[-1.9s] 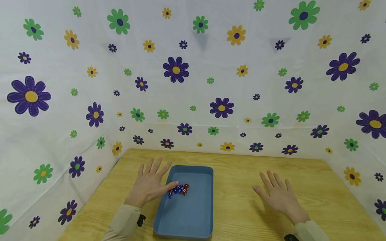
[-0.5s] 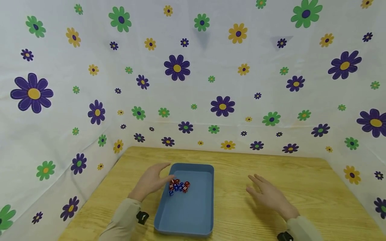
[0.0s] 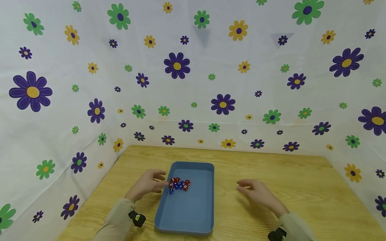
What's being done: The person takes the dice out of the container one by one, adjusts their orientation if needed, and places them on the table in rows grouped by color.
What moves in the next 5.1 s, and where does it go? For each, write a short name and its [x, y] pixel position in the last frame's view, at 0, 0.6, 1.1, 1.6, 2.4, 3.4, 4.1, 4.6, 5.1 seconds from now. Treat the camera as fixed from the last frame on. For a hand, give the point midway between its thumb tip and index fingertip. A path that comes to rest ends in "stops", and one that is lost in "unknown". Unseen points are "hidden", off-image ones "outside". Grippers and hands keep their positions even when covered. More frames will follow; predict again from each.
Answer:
red die: [185, 187] [185, 187] [185, 187] [185, 187] [185, 187] [186, 185] [187, 182] [190, 174] [210, 166]
right hand: [229, 180] [220, 176] [204, 172] [189, 173] [180, 184] [180, 183] [180, 180] [183, 171] [201, 165]

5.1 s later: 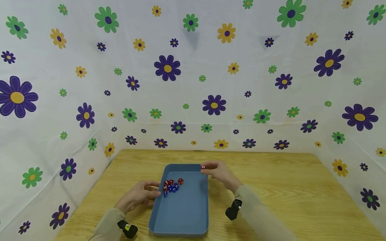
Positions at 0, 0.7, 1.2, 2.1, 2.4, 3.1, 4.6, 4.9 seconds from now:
red die: [203, 167] [220, 177] [222, 180] stops
right hand: [194, 166] [211, 175] [212, 178] [203, 165] [191, 162] [179, 170] [177, 173] [179, 171]

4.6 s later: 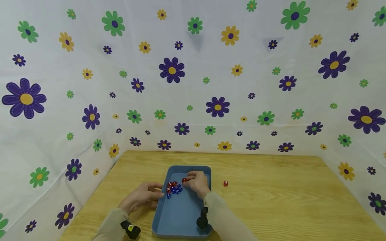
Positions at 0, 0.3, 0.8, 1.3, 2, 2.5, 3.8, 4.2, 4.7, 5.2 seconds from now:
red die: [184, 181] [186, 178] [190, 173] [205, 173] [229, 175] [236, 181] stops
right hand: [180, 175] [182, 172] [186, 167] [199, 167] [222, 170] [229, 176] [231, 175] [228, 171] [207, 170] [188, 166]

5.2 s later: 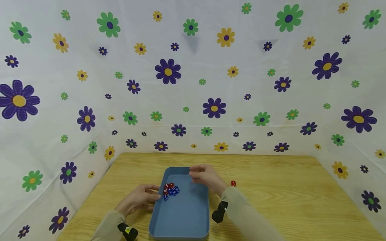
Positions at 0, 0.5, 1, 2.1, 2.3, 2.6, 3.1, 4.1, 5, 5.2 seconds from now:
red die: [171, 185] [171, 185] [171, 185] [171, 185] [171, 185] [172, 182] [183, 174] [215, 170] [246, 174] [246, 178]
right hand: [185, 168] [173, 169] [167, 175] [167, 180] [167, 179] [168, 177] [178, 168] [208, 163] [237, 167] [236, 172]

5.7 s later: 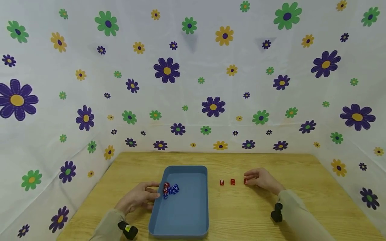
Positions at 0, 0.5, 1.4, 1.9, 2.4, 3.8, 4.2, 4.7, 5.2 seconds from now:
right hand: [235, 175] [235, 176] [232, 168] [218, 166] [199, 165] [161, 180] stops

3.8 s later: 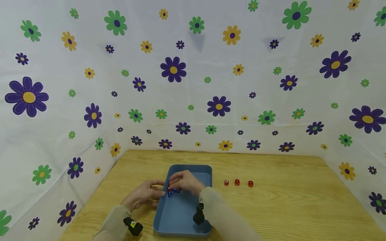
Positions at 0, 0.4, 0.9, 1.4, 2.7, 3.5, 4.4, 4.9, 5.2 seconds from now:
red die: [169, 189] [169, 189] [170, 188] [170, 187] [189, 174] [224, 170] [259, 174] [263, 182] [264, 183]
right hand: [166, 179] [165, 181] [164, 183] [164, 181] [184, 167] [216, 164] [250, 168] [252, 175] [253, 177]

